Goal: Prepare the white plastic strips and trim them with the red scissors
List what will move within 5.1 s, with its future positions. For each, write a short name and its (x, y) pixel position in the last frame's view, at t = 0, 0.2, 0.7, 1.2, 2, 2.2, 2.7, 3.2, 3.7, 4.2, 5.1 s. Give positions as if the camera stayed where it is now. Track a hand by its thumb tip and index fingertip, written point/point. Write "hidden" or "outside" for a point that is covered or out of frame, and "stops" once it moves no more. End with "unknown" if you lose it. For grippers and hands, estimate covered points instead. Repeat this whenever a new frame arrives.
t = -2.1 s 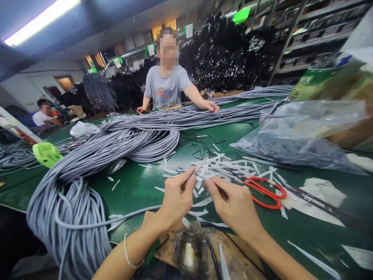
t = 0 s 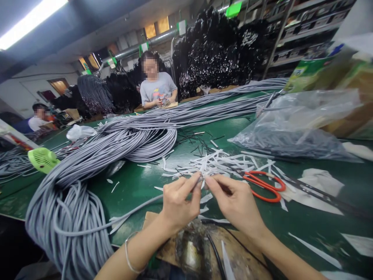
single grey cable: (131, 212) (130, 219) (131, 222) (131, 223) (129, 231) (128, 232) (123, 231) (116, 239) (117, 238) (126, 229) (128, 222)
left hand: (198, 185)/(202, 173) (195, 179)/(199, 174) (194, 176)/(200, 182) (196, 178)/(200, 177) (191, 176)/(196, 184) (191, 177)/(196, 187) (195, 177)/(197, 190) (176, 165)/(179, 178) (188, 173)/(190, 183) (191, 180)/(193, 177) (190, 181)/(193, 180)
right hand: (207, 177)/(207, 193) (200, 206)/(197, 214) (206, 177)/(208, 191) (206, 177)/(212, 196) (208, 175)/(209, 188) (206, 177)/(207, 190) (203, 184)/(201, 192) (194, 183)/(195, 187) (210, 163)/(209, 165) (202, 177)/(202, 191) (202, 180)/(203, 191)

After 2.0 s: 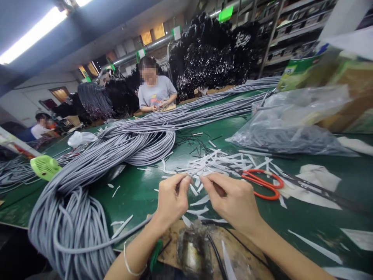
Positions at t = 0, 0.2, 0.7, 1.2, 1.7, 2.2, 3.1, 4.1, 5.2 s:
single grey cable: (128, 234) (128, 235) (123, 234) (117, 243) (117, 242) (126, 232) (128, 226) (116, 246) (116, 249)
left hand: (188, 178)/(194, 185) (188, 178)/(194, 188) (191, 178)/(194, 191) (174, 167)/(177, 180) (184, 174)/(188, 184) (189, 181)/(191, 178) (187, 182)/(190, 181) (187, 172)/(187, 180) (198, 190)/(192, 184)
right hand: (203, 176)/(206, 189) (201, 178)/(204, 191) (199, 185)/(198, 193) (190, 184)/(192, 188) (206, 164)/(205, 166) (198, 177)/(199, 192) (199, 180)/(201, 192) (201, 176)/(200, 179) (201, 178)/(196, 171)

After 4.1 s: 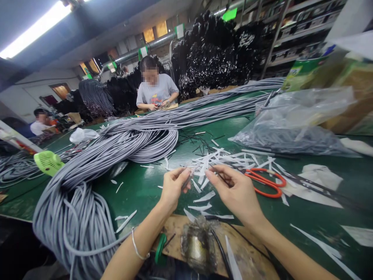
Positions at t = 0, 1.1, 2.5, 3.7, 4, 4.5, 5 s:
single grey cable: (125, 237) (125, 240) (128, 239) (136, 233) (136, 230) (135, 233) (137, 230)
left hand: (193, 168)/(192, 176) (204, 186)/(197, 180) (196, 177)/(196, 187) (198, 184)/(205, 187) (200, 191)/(205, 191) (191, 174)/(199, 172) (196, 180)/(201, 171)
right hand: (207, 172)/(205, 175) (207, 175)/(202, 168) (212, 183)/(196, 179) (206, 179)/(219, 195) (203, 174)/(220, 191) (199, 176)/(202, 196) (203, 175)/(210, 194)

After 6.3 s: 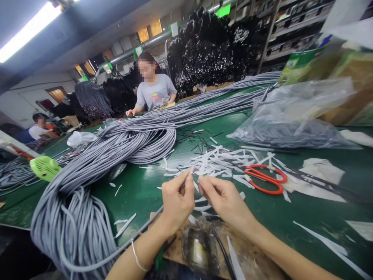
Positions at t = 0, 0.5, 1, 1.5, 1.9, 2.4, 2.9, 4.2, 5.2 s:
red-handled scissors: (259, 177) (259, 177) (259, 177) (259, 177) (259, 177) (259, 177) (259, 177) (259, 177) (217, 182)
single grey cable: (134, 236) (135, 236) (133, 238) (133, 236) (135, 233) (119, 250) (122, 250) (117, 253) (120, 248)
left hand: (191, 177)/(196, 168) (193, 178)/(197, 169) (192, 174)/(199, 177) (191, 175)/(196, 170) (195, 181)/(199, 172) (190, 170)/(196, 187) (196, 180)/(200, 183) (190, 169)/(188, 163) (177, 177)/(174, 190)
right hand: (199, 177)/(207, 197) (197, 177)/(207, 197) (221, 157)/(233, 175) (199, 176)/(206, 196) (196, 176)/(206, 194) (203, 173)/(196, 168) (202, 173)/(209, 185) (206, 200)/(202, 201) (201, 181)/(215, 179)

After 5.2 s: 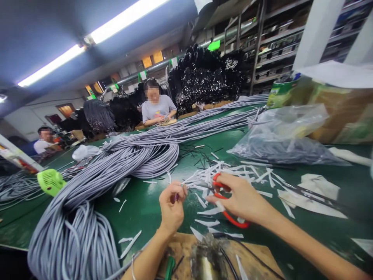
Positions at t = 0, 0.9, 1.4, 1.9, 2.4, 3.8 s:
red-handled scissors: (221, 196) (220, 191) (212, 183) (213, 180) (212, 184) (214, 207)
single grey cable: (132, 261) (139, 257) (147, 248) (145, 251) (139, 260) (132, 264)
left hand: (183, 190)/(182, 203) (195, 192)/(198, 189) (202, 194)/(205, 200) (199, 185)/(203, 191) (196, 186)/(198, 187) (191, 197)/(194, 206)
right hand: (206, 195)/(219, 194) (215, 186)/(223, 194) (204, 187)/(205, 194) (205, 190)/(203, 198) (215, 187)/(213, 195) (210, 202)/(209, 205)

